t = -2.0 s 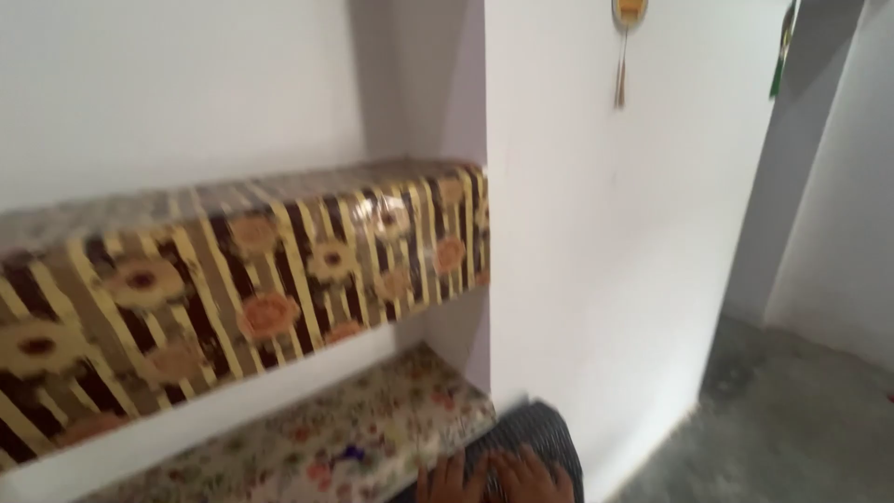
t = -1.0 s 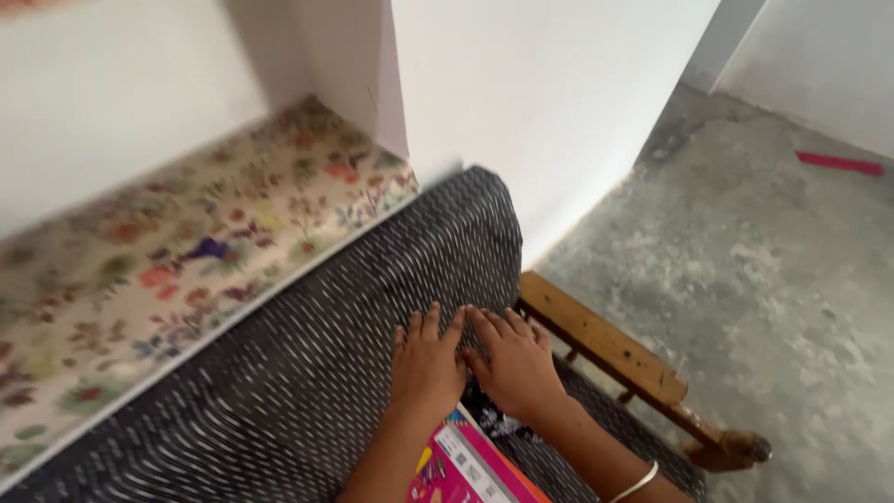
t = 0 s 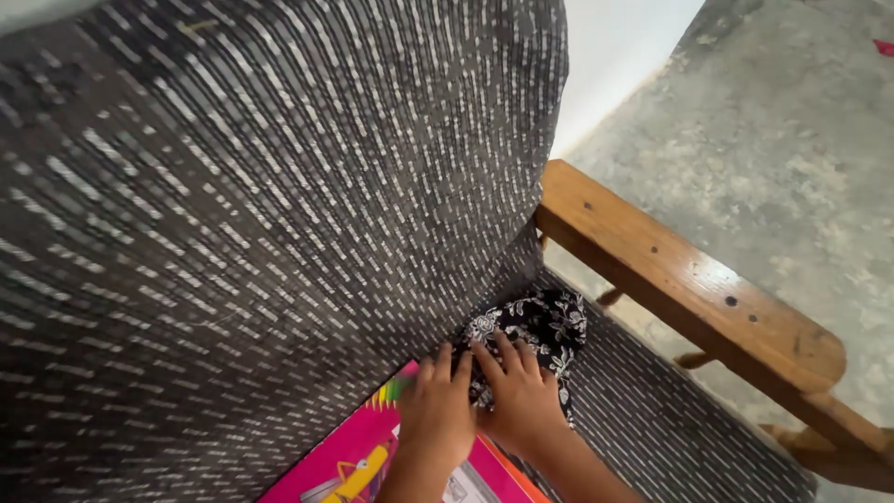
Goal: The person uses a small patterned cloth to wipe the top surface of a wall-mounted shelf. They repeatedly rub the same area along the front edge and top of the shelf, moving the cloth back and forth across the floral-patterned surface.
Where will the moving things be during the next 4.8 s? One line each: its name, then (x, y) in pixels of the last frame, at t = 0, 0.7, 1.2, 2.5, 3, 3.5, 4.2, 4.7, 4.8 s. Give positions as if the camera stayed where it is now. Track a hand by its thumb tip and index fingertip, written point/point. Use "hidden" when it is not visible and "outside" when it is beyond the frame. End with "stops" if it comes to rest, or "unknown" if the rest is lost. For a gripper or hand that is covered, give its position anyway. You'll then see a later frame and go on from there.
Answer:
black cloth with white floral pattern: (528, 342) (501, 339) (493, 330) hidden hidden hidden hidden hidden hidden
left hand: (471, 406)/(466, 351) (459, 401)/(452, 362) (484, 332)/(479, 328) (220, 184)/(204, 190) unknown
right hand: (470, 414)/(475, 335) (507, 381)/(492, 361) (528, 344)/(521, 327) unknown

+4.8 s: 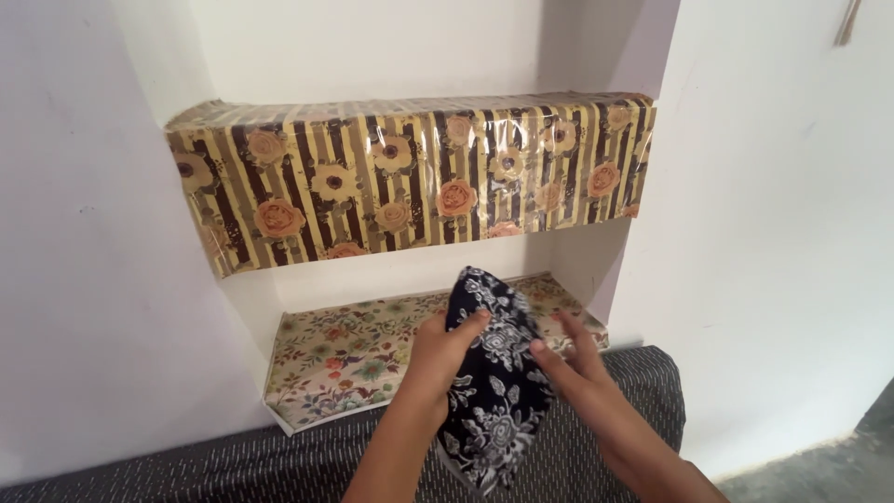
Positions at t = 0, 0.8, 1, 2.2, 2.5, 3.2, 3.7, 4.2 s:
black cloth with white floral pattern: (492, 380) (563, 312) (544, 315) (456, 208) (377, 88) (338, 168) (311, 139) (318, 159)
left hand: (486, 314)/(489, 324) (503, 289)/(477, 292) (516, 276)/(502, 295) (424, 175)/(413, 184) (339, 86)/(326, 62) (315, 134)/(312, 132) (278, 129)/(286, 105) (307, 147)/(298, 152)
right hand: (542, 341)/(570, 315) (574, 292)/(573, 304) (570, 285)/(549, 296) (447, 201)/(444, 209) (384, 113)/(385, 85) (323, 157)/(327, 158) (305, 126)/(300, 105) (319, 152)/(308, 150)

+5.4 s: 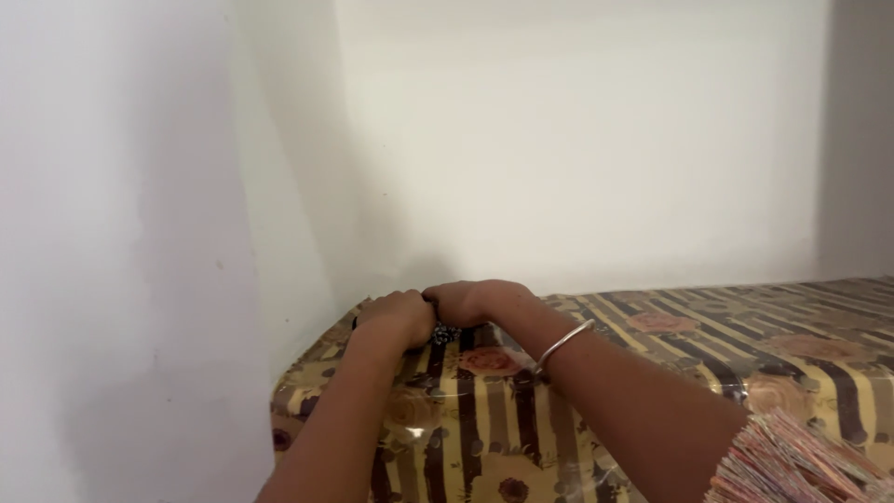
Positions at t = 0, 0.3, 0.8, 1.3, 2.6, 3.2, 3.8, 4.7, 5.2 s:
black cloth with white floral pattern: (437, 321) (443, 324) (433, 368) (433, 354) (465, 326) (523, 337) (540, 361) (577, 338) (583, 331)
left hand: (415, 316)/(414, 321) (422, 314)/(420, 316) (422, 315)/(420, 350) (422, 333)/(419, 346) (451, 316)/(449, 322) (506, 327)/(504, 330) (542, 314)/(524, 339) (560, 335)/(532, 365) (565, 322)/(538, 341)
right hand: (439, 312)/(426, 306) (447, 311)/(442, 310) (419, 397)/(424, 366) (407, 381)/(424, 332) (453, 343)/(461, 318) (509, 348)/(518, 339) (549, 354)/(569, 362) (562, 378)/(559, 370) (574, 353)/(569, 343)

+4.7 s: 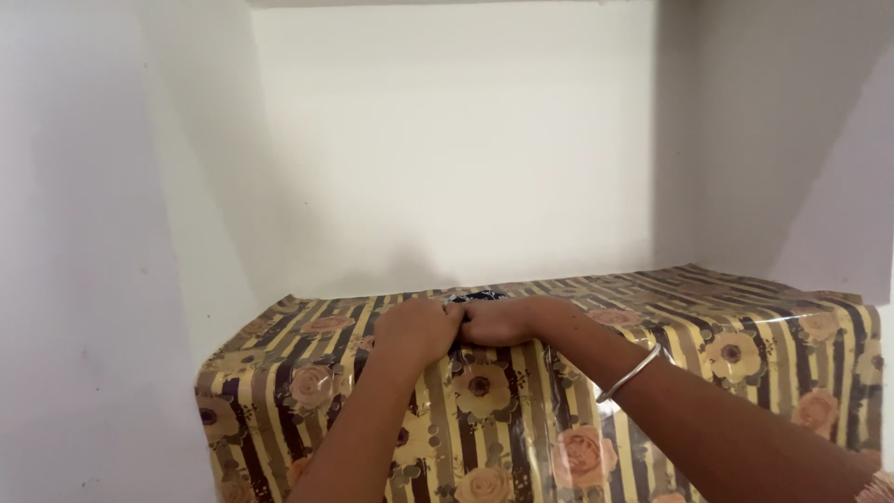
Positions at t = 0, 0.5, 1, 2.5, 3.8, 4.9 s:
black cloth with white floral pattern: (468, 306) (474, 301) (468, 315) (453, 302) (518, 300) (565, 298)
left hand: (453, 303)/(435, 333) (455, 292)/(439, 313) (447, 290)/(432, 315) (444, 272)/(431, 288) (502, 295)/(505, 299) (561, 288)/(552, 291)
right hand: (456, 337)/(456, 335) (468, 319)/(467, 314) (446, 335)/(460, 337) (449, 306)/(456, 300) (513, 303)/(513, 304) (568, 301)/(565, 299)

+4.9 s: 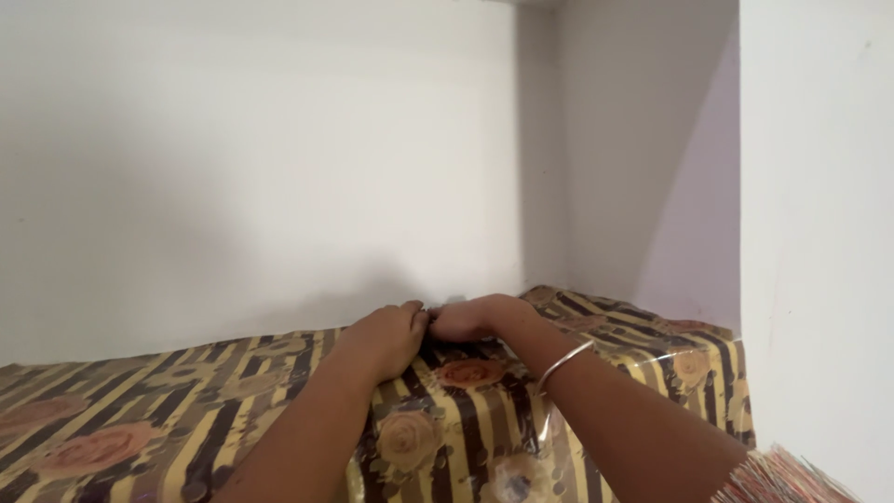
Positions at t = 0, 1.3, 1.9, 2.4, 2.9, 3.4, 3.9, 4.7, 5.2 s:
black cloth with white floral pattern: (429, 323) (571, 314) (425, 338) (416, 312) (407, 311) (353, 319) (91, 395) (133, 415) (192, 425)
left hand: (422, 312)/(415, 314) (547, 302)/(535, 292) (395, 354)/(397, 342) (390, 320)/(391, 318) (382, 308)/(384, 306) (318, 318)/(321, 322) (39, 387)/(57, 374) (39, 437)/(5, 449) (100, 371)/(105, 437)
right hand: (431, 327)/(432, 322) (555, 308)/(544, 303) (432, 364)/(440, 363) (416, 317)/(425, 325) (406, 305)/(405, 302) (356, 318)/(358, 315) (82, 392)/(128, 387) (65, 438)/(119, 457) (97, 453)/(180, 461)

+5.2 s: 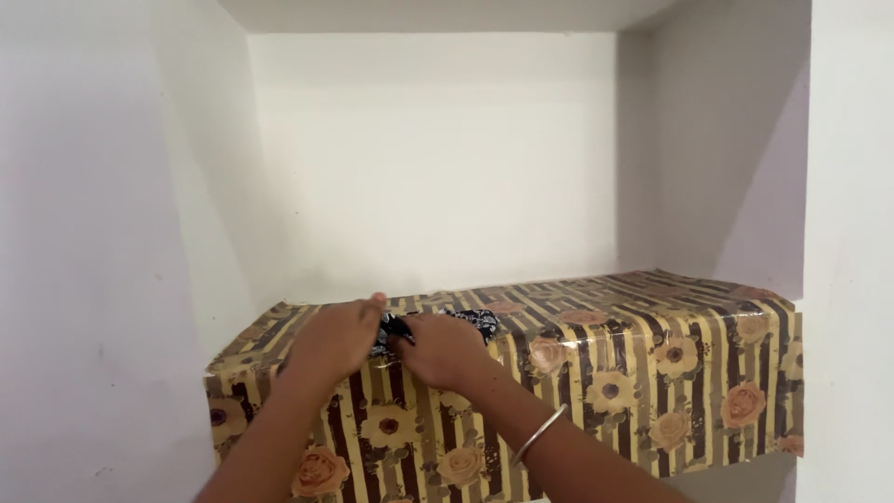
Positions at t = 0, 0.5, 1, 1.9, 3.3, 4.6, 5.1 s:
black cloth with white floral pattern: (423, 330) (440, 324) (469, 324) (513, 306) (506, 252) (497, 295) (408, 318)
left hand: (381, 298)/(369, 336) (408, 306)/(388, 327) (396, 319)/(388, 333) (452, 313)/(436, 326) (463, 319)/(452, 316) (480, 299)/(455, 288) (397, 260)/(397, 276)
right hand: (390, 335)/(414, 348) (403, 331)/(424, 341) (416, 322)/(432, 305) (487, 310)/(503, 325) (520, 266)/(520, 268) (460, 288)/(467, 293) (392, 298)/(394, 289)

